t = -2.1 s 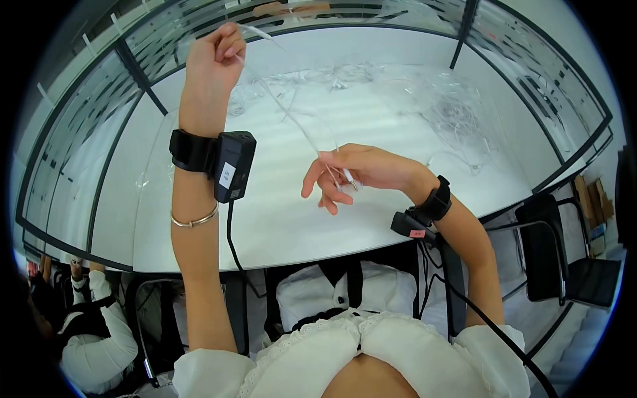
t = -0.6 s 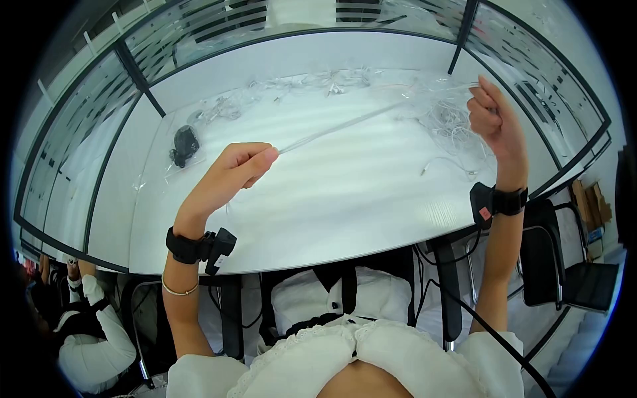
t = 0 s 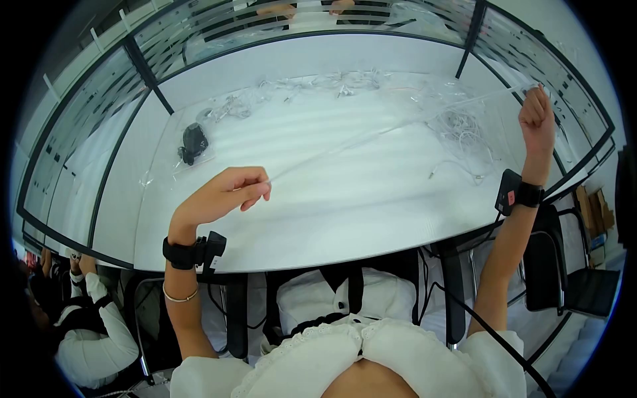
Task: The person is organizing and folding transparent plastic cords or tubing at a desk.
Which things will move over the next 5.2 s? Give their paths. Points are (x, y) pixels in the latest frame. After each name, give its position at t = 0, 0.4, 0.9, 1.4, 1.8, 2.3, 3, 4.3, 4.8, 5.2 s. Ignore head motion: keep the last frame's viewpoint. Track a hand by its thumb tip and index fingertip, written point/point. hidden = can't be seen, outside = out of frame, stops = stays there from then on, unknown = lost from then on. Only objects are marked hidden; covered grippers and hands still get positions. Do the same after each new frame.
white charging cable: (398, 126) (402, 137) (392, 122) (337, 146) (347, 143) (336, 146) (331, 144) (338, 191) (291, 172) (339, 187)
left hand: (267, 186)/(260, 201) (255, 197)/(240, 212) (295, 201)/(288, 228) (318, 168)/(343, 172) (333, 159)/(352, 159) (327, 154)/(345, 167) (319, 152)/(353, 147) (319, 185)/(311, 218) (206, 160)/(198, 195) (264, 236)/(243, 257)
right hand: (541, 86)/(544, 107) (541, 89)/(544, 108) (452, 49)/(458, 67) (332, 174)/(349, 173) (351, 178)/(360, 177) (353, 172)/(358, 198) (353, 155)/(355, 182) (340, 202)/(319, 187) (370, 179)/(365, 210) (410, 127)/(429, 161)

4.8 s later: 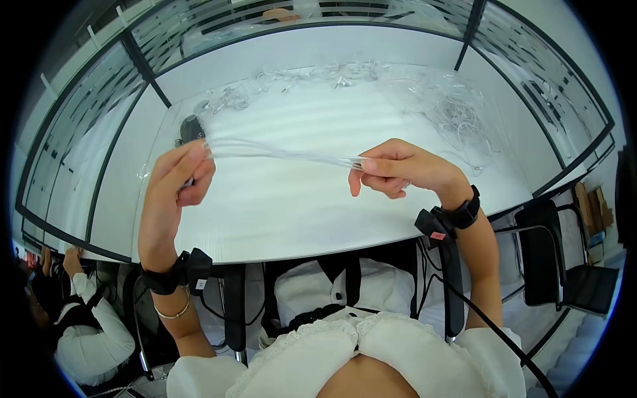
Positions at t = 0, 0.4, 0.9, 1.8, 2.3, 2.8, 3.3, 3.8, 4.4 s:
white charging cable: (284, 154) (332, 169) (332, 189) (333, 80) (307, 80) (287, 111) (280, 114) (261, 126) (306, 141)
left hand: (200, 142)/(192, 178) (256, 219)/(236, 242) (275, 208)/(252, 237) (297, 118)/(282, 141) (300, 125)/(284, 148) (304, 133)/(291, 147) (279, 123)/(279, 142) (258, 115)/(256, 139) (309, 140)/(296, 174)
right hand: (363, 161)/(359, 194) (404, 110)/(424, 145) (380, 154)/(395, 168) (395, 36)/(402, 54) (345, 65)/(334, 76) (298, 123)/(303, 127) (291, 156)/(284, 143) (302, 134)/(318, 138) (313, 102)/(336, 125)

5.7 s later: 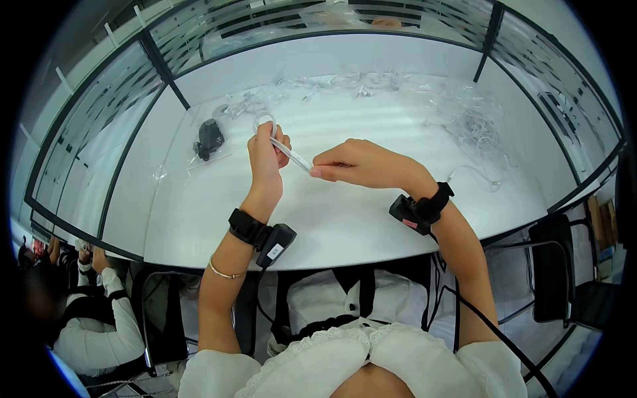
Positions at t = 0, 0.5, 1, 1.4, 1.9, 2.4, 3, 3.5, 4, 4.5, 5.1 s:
white charging cable: (278, 140) (281, 144) (339, 159) (316, 142) (287, 126) (297, 123) (302, 131) (303, 129) (309, 130) (305, 123) (312, 130)
left hand: (269, 118)/(269, 145) (267, 110)/(269, 140) (341, 173)/(339, 184) (320, 146)/(323, 160) (295, 124)/(305, 142) (304, 127)/(313, 143) (310, 132)/(316, 157) (288, 116)/(309, 138) (302, 125)/(304, 140) (290, 113)/(300, 132) (299, 119)/(299, 138)
right hand: (316, 173)/(336, 180) (327, 151)/(346, 161) (349, 103)/(368, 125) (362, 94)/(362, 87) (318, 153)/(305, 134) (324, 141)/(314, 124) (318, 137)/(319, 133) (312, 139)/(318, 133) (309, 143)/(322, 144) (309, 137)/(321, 134) (315, 143)/(323, 137)

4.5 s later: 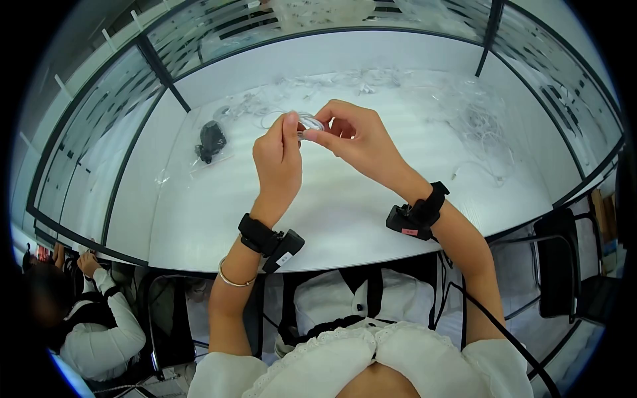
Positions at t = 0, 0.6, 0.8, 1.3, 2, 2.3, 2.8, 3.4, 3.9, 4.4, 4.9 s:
white charging cable: (306, 123) (314, 130) (319, 128) (312, 126) (352, 127) (361, 137) (337, 132) (311, 99) (367, 86) (367, 86) hidden
left hand: (290, 113)/(302, 132) (299, 119)/(301, 138) (309, 123)/(308, 140) (286, 111)/(299, 138) (342, 155)/(338, 176) (349, 162)/(350, 181) (329, 135)/(336, 145) (285, 125)/(270, 107) (303, 141)/(301, 121) (326, 153)/(330, 142) (333, 162)/(337, 159)
right hand: (311, 138)/(323, 134) (317, 143)/(325, 137) (319, 136)/(327, 130) (323, 126)/(327, 130) (381, 69)/(374, 89) (381, 71)/(376, 92) (363, 156)/(333, 107) (310, 77)/(321, 82) (373, 74)/(373, 80) (479, 130)/(481, 98) (467, 110)/(476, 99)

